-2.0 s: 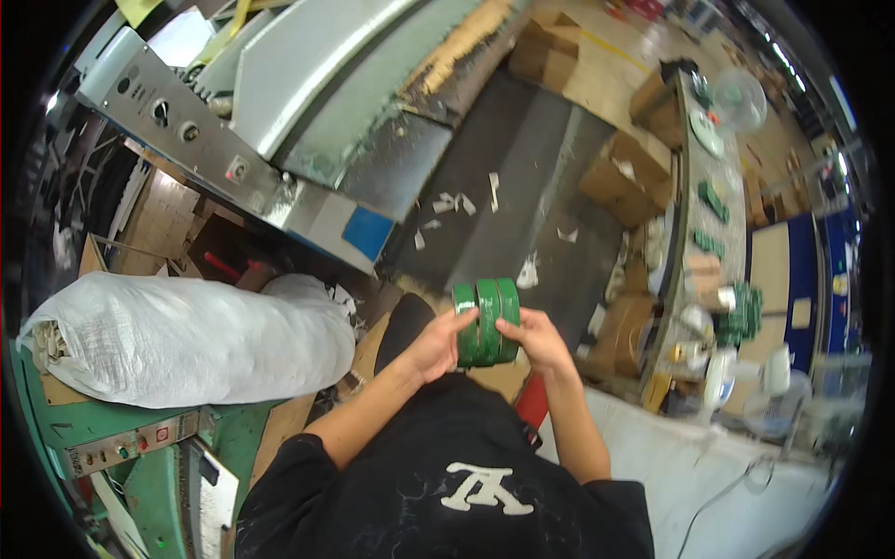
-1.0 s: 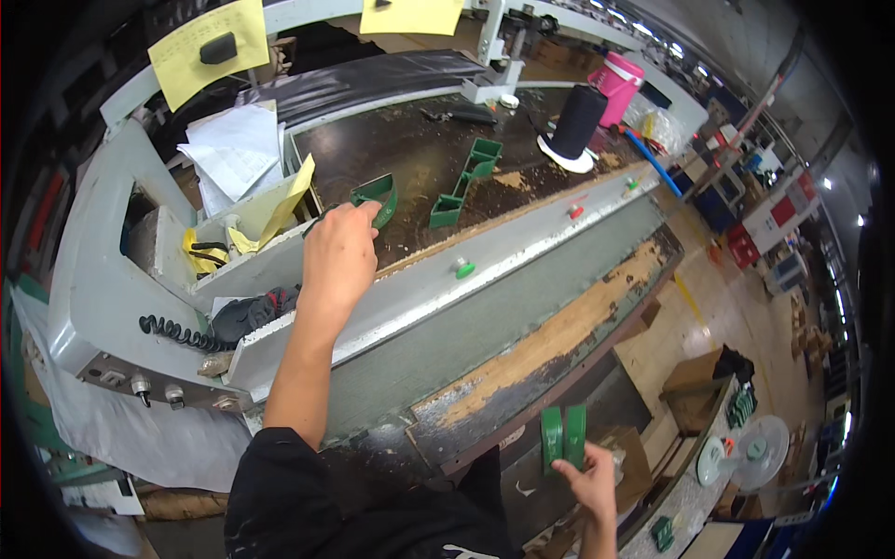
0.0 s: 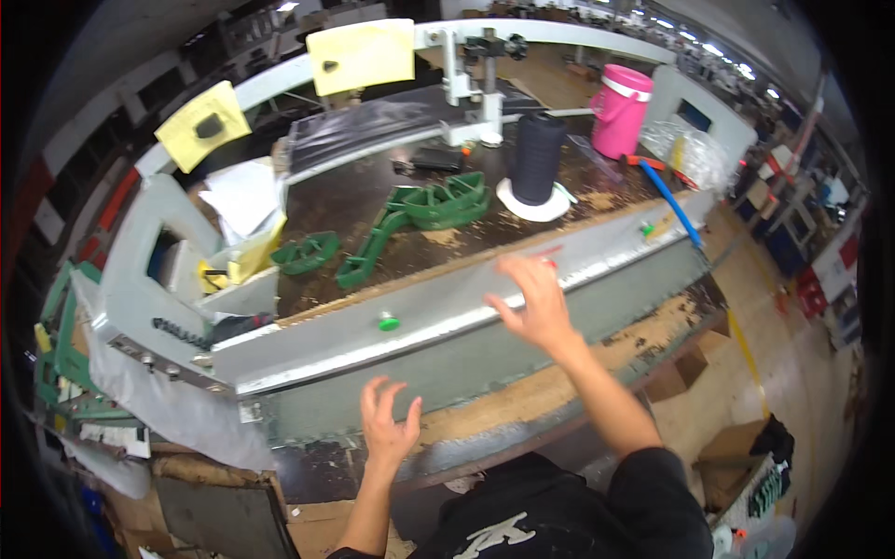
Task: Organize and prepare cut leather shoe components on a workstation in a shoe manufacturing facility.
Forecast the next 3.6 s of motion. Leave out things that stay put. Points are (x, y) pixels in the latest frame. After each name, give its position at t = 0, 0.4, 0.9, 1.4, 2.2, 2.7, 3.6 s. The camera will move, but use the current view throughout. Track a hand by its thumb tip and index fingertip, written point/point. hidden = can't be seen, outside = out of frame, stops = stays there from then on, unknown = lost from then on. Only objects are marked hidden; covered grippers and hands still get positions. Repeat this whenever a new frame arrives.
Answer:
left hand: (417, 403)/(403, 387) (498, 465)/(488, 452) (510, 448)/(497, 453) (497, 441)/(491, 455) (467, 214)/(451, 201) (465, 221)/(452, 219) (545, 340)/(539, 343)
right hand: (494, 297)/(500, 269) (547, 269)/(563, 278) (584, 394)/(583, 396) (620, 379)/(637, 388) (619, 391)/(639, 393) stops

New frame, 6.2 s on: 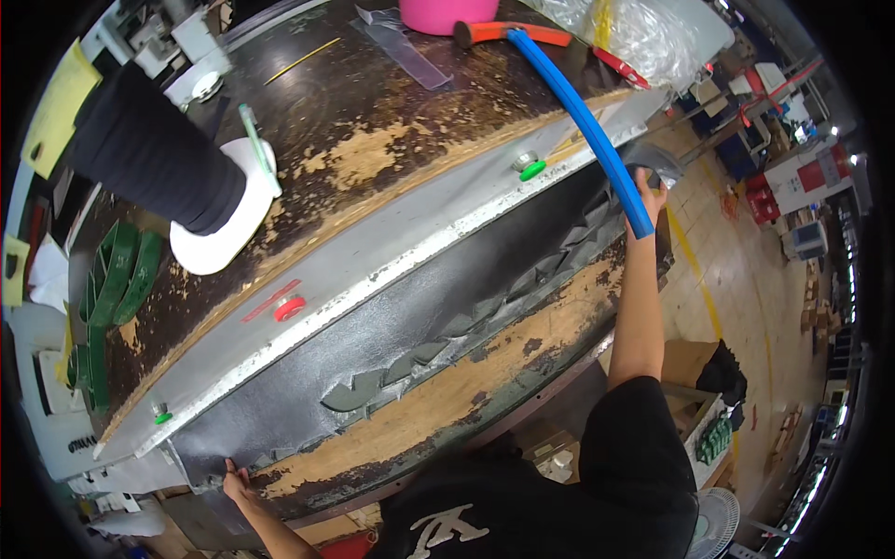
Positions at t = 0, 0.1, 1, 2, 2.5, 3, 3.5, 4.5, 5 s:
black leather sheet: (413, 319) (441, 288) (413, 320) (396, 326) (368, 320) (374, 313) stops
left hand: (223, 454)/(233, 466) (245, 427)/(254, 437) (237, 448)/(244, 457) (243, 446)/(250, 450) (249, 454)/(254, 458) outside outside (334, 541)/(332, 543) (351, 515)/(359, 520)
right hand: (645, 173)/(641, 175) (703, 186)/(709, 202) (650, 195)/(678, 187) (607, 245)/(622, 222) (416, 506)/(409, 496) (478, 520)/(476, 505) (606, 492)/(606, 484) (421, 532)/(413, 525) (376, 539)/(371, 504)

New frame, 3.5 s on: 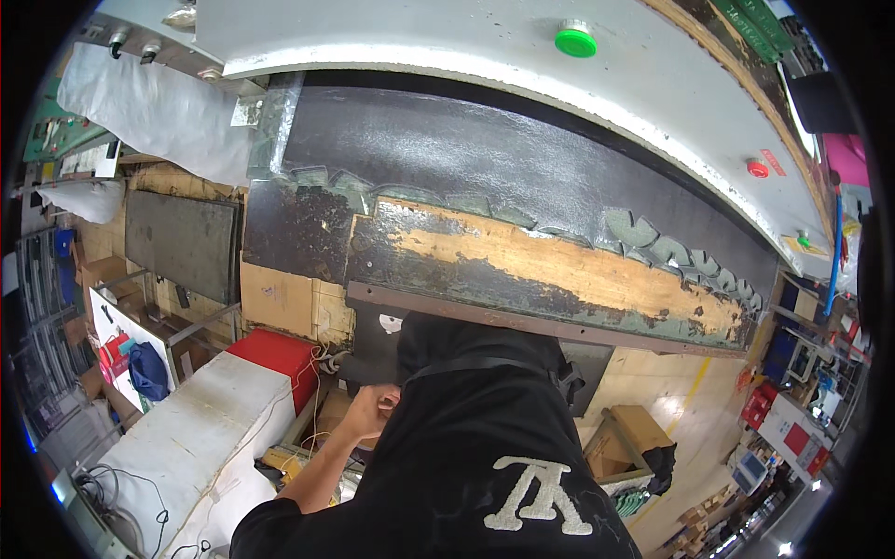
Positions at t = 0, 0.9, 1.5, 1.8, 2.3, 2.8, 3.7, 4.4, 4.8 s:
left hand: (407, 414)/(404, 403) (472, 362)/(455, 363) (531, 339)/(514, 350) (528, 321)/(511, 333) (541, 330)/(534, 336) (541, 308)/(532, 328) (509, 310)/(493, 330) (526, 346)/(499, 346) (521, 341)/(490, 343)
right hand: (634, 456)/(637, 450) (554, 400)/(561, 387) (526, 385)/(554, 340) (526, 407)/(535, 384) (568, 358)/(559, 357) (534, 349)/(541, 326) (512, 360)/(523, 342) (516, 366)/(523, 349) (516, 371)/(528, 353)

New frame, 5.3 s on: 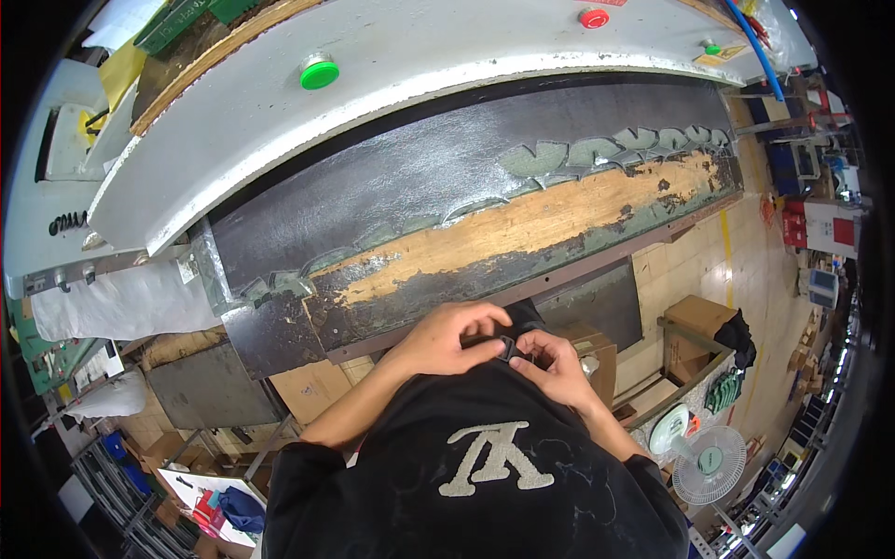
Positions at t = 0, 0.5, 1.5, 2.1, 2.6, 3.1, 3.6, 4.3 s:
left hand: (503, 344)/(501, 331) (507, 361)/(513, 338) (466, 349)/(461, 340) (466, 346)/(460, 338) (453, 354)/(450, 338) (458, 356)/(454, 344) (423, 358)/(423, 344) (394, 328)/(395, 344)
right hand: (510, 362)/(515, 353) (512, 348)/(510, 346) (522, 343)/(522, 342) (483, 350)/(480, 340) (498, 350)/(497, 339) (490, 350)/(491, 344) (535, 362)/(540, 335) (539, 345)/(545, 339)

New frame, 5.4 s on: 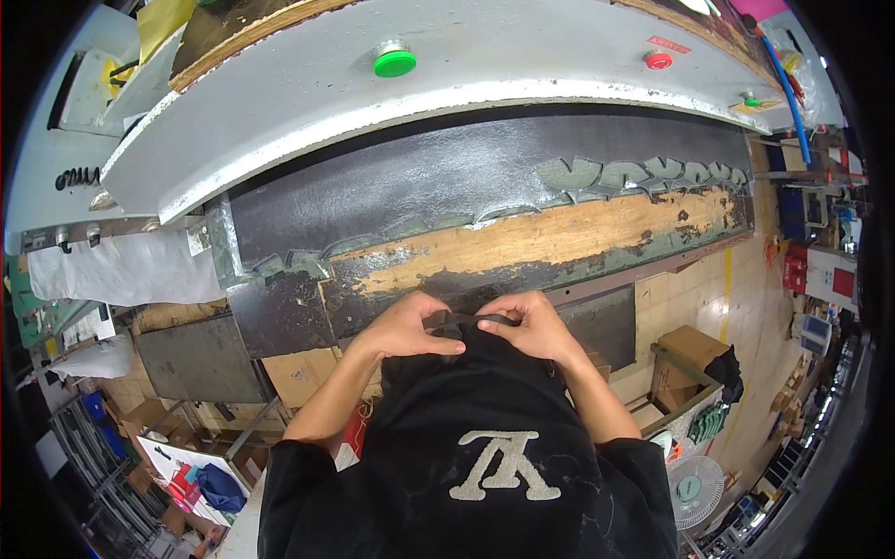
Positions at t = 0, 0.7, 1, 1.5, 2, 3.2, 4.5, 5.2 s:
left hand: (458, 348)/(448, 339) (437, 344)/(428, 333) (443, 333)/(436, 318) (495, 360)/(497, 354) (518, 364)/(509, 353) (518, 355)/(521, 339) (414, 354)/(413, 345) (424, 336)/(428, 325)
right hand: (479, 324)/(478, 315) (535, 384)/(541, 365) (534, 373)/(536, 360) (553, 349)/(545, 344) (548, 348)/(543, 339) (538, 354)/(532, 344) (525, 346)/(518, 339) (472, 340)/(470, 337)

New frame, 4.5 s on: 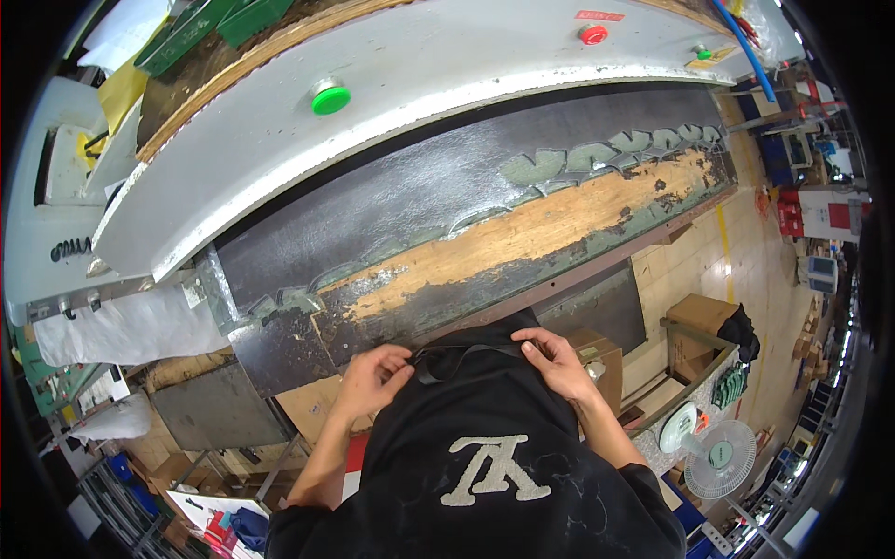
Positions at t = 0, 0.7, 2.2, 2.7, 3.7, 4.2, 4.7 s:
left hand: (412, 369)/(409, 361) (418, 351)/(420, 340) (444, 342)/(446, 324) (446, 343)/(454, 328) (463, 345)/(468, 333) (458, 341)/(457, 327) (454, 340)/(455, 327)
right hand: (520, 345)/(512, 340) (465, 347)/(463, 345) (464, 349)/(463, 333) (478, 345)/(464, 330) (480, 345)/(470, 338) (472, 342)/(469, 323) (457, 347)/(448, 331)

